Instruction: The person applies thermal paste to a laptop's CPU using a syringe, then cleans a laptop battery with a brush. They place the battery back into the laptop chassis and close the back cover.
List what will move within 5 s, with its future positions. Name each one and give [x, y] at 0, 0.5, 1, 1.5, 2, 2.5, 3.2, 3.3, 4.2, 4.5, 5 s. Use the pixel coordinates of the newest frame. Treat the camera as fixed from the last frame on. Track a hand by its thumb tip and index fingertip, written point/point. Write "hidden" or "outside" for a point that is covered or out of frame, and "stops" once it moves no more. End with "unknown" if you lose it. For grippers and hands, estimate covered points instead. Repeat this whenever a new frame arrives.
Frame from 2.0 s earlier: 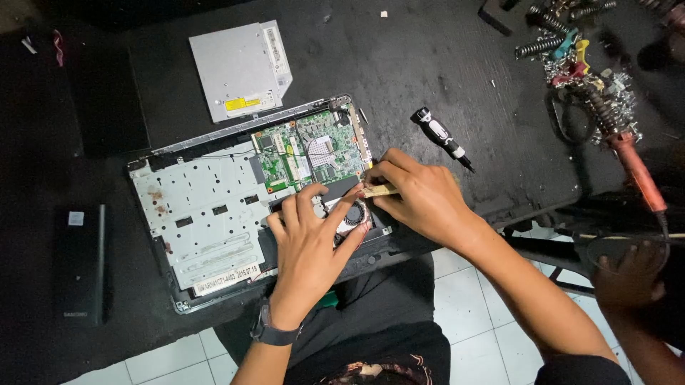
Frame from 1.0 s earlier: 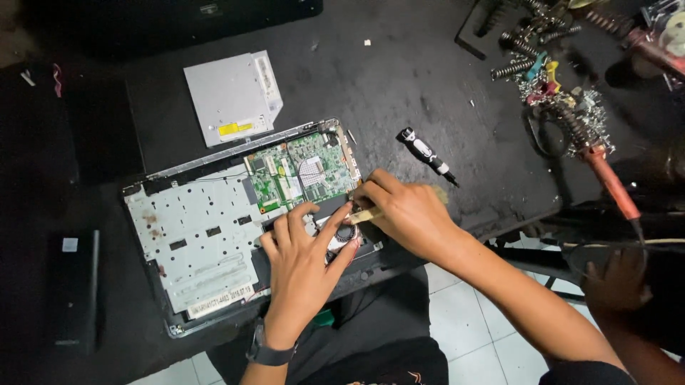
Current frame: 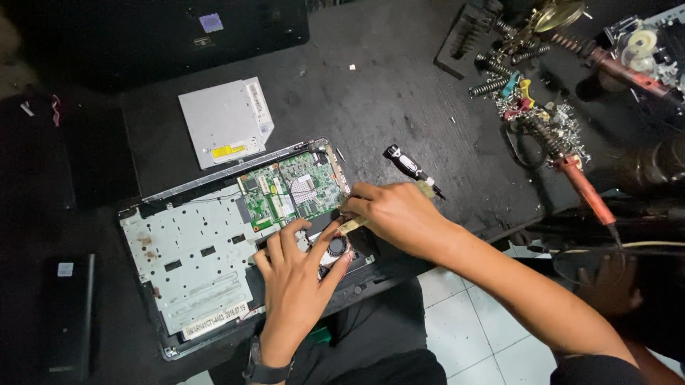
wooden-handled paintbrush: [360, 221] [359, 221] [373, 211] [455, 167] [420, 136] [388, 195] [392, 147] [408, 146] stops
black and white screwdriver: [411, 168] [411, 168] [411, 168] [411, 168] [411, 168] [411, 168] [411, 168] [411, 168] [389, 192] [393, 190] [423, 239]
left hand: [346, 257]/[337, 231] [348, 256]/[335, 238] [325, 246]/[325, 223] [325, 247]/[323, 231] [319, 245]/[320, 229] [282, 250]/[293, 237] outside/[252, 380] outside/[236, 380] [210, 145]/[204, 144] [200, 157]/[204, 158] [294, 298]/[276, 276]
right hand: [362, 212]/[350, 206] [360, 215]/[348, 207] [363, 221]/[355, 203] [442, 179]/[445, 143] [419, 159]/[415, 123] [385, 214]/[385, 194] [391, 170]/[389, 144] [395, 194]/[396, 173] [399, 201]/[398, 186] [407, 203]/[399, 179] [404, 259]/[458, 198]

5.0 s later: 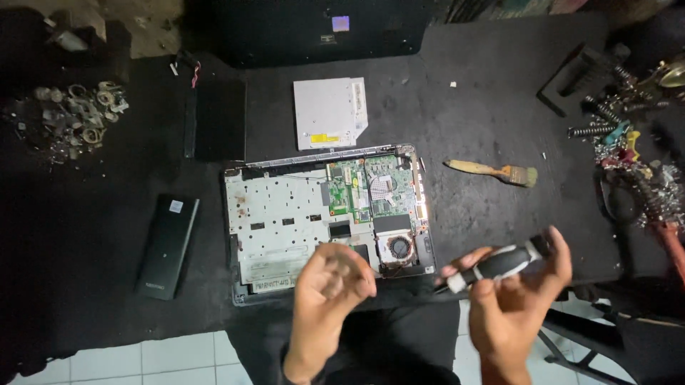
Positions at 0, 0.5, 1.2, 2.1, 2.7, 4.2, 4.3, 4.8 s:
black and white screwdriver: [501, 263] [483, 340] [471, 359] outside outside [461, 257] [459, 257] [449, 264]
left hand: [370, 283]/[358, 259] [385, 315]/[368, 284] [384, 317]/[360, 284] [404, 329]/[373, 283] [399, 332]/[368, 278] [394, 262]/[392, 237] stops
right hand: [481, 277]/[550, 233] [460, 337]/[562, 365] [434, 359]/[448, 333] outside/[484, 358] [449, 378]/[464, 352] [439, 264]/[490, 245] [443, 271]/[489, 255] [428, 267]/[467, 252]

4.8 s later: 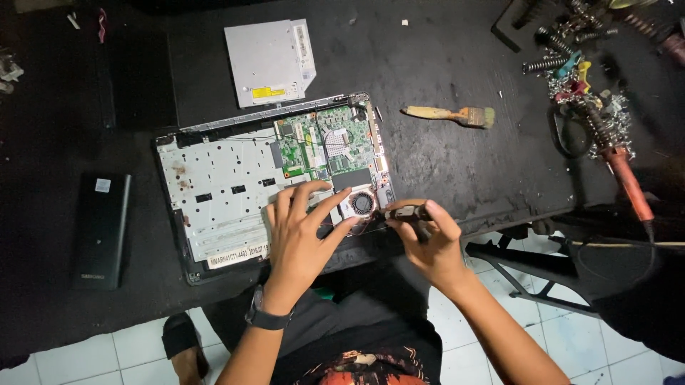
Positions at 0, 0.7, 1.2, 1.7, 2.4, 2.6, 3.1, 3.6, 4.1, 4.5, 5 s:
black and white screwdriver: [410, 213] [399, 217] [397, 216] [394, 216] [395, 216] [390, 217] [400, 213] [391, 212] [278, 19] [272, 24] [406, 123]
left hand: [356, 219]/[349, 193] [356, 220]/[349, 194] [354, 220]/[347, 193] [355, 219]/[350, 191] [355, 218]/[348, 192] [355, 218]/[349, 193] [354, 218]/[348, 191] [353, 219]/[346, 191] [343, 214]/[333, 191] [340, 213]/[332, 190] [309, 215]/[309, 204]
right hand: [390, 219]/[426, 197] [383, 223]/[414, 202] [378, 224]/[410, 202] [386, 221]/[392, 200] [381, 222]/[400, 196] [380, 224]/[395, 204] [388, 220]/[411, 194] [376, 224]/[375, 201] [260, 39]/outside [255, 42]/outside [373, 156]/[443, 82]

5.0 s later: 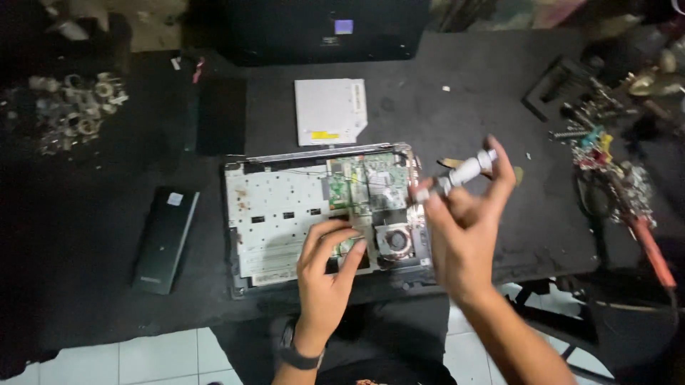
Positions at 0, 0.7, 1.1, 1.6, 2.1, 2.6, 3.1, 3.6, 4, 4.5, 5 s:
black and white screwdriver: [458, 175] [495, 278] [497, 316] [458, 318] [465, 291] [426, 247] [412, 257] [396, 260] stops
left hand: [361, 244]/[360, 234] [410, 298]/[410, 291] [403, 286]/[405, 283] [396, 278]/[395, 285] [395, 269]/[400, 251] [381, 246]/[380, 224] stops
right hand: [429, 199]/[491, 145] [455, 284]/[544, 255] [447, 309]/[455, 291] [421, 301]/[418, 282] [440, 279]/[512, 304] [408, 259]/[450, 232] [397, 263]/[430, 240] [395, 268]/[405, 253] [387, 262]/[394, 246] [389, 274]/[397, 257] [384, 270]/[397, 247]

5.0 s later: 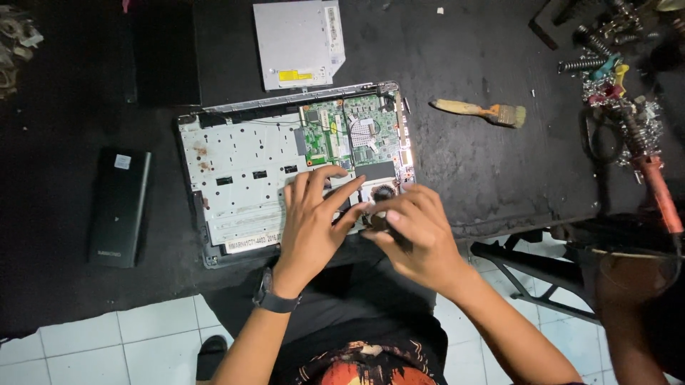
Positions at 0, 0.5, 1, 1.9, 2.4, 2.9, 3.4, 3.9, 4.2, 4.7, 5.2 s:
black and white screwdriver: [380, 220] [373, 237] [378, 222] [381, 222] [377, 223] [380, 224] [378, 225] [379, 226] [378, 222] [461, 85] [432, 133]
left hand: [365, 209]/[364, 183] [362, 209]/[364, 180] [363, 206]/[365, 177] [364, 207]/[363, 178] [357, 207]/[363, 177] [363, 205]/[362, 179] [364, 206]/[363, 179] [363, 204]/[362, 179] [360, 207]/[363, 178] [364, 203]/[361, 181] [355, 198]/[356, 192]
right hand: [367, 231]/[380, 207] [369, 241]/[351, 248] [386, 222]/[387, 220] [376, 232]/[395, 217] [382, 229]/[386, 222] [383, 233]/[393, 222] [385, 230]/[388, 227] [387, 233]/[393, 232] [378, 234]/[389, 219] [444, 102]/[485, 38] [423, 145]/[430, 94]

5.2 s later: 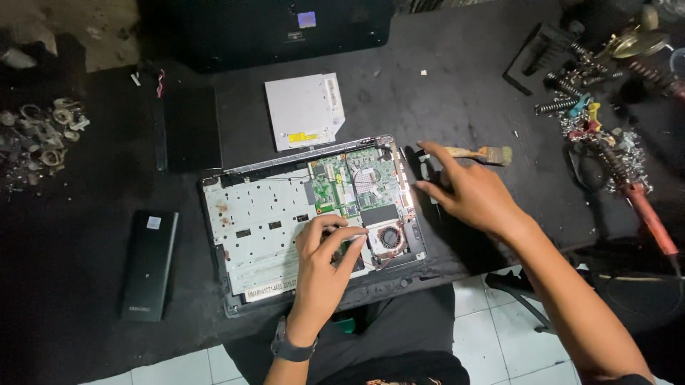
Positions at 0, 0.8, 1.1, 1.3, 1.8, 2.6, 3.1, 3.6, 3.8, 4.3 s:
wooden-handled paintbrush: [471, 154] [471, 154] [471, 154] [471, 154] [471, 154] [481, 147] [363, 209] [322, 237] [323, 248] [377, 195]
flat black laptop battery with wires: [188, 128] [188, 128] [188, 128] [190, 128] [267, 178] [325, 204] [328, 211] [329, 198] [327, 198] [325, 207]
left hand: [363, 241]/[364, 236] [315, 289]/[289, 246] [312, 289]/[290, 246] [313, 293]/[289, 249] [275, 288]/[247, 255] [325, 230]/[311, 204] [325, 230]/[318, 202] [321, 231]/[311, 203] [321, 233]/[311, 207] [325, 230]/[308, 201]
right hand: [421, 188]/[422, 143] [241, 111]/[257, 98] [193, 152]/[195, 76] [197, 155]/[197, 75] [322, 141]/[344, 145] [468, 165]/[481, 148] [361, 219]/[357, 212] [320, 239]/[312, 238] [323, 246]/[317, 245] [379, 199]/[366, 192]

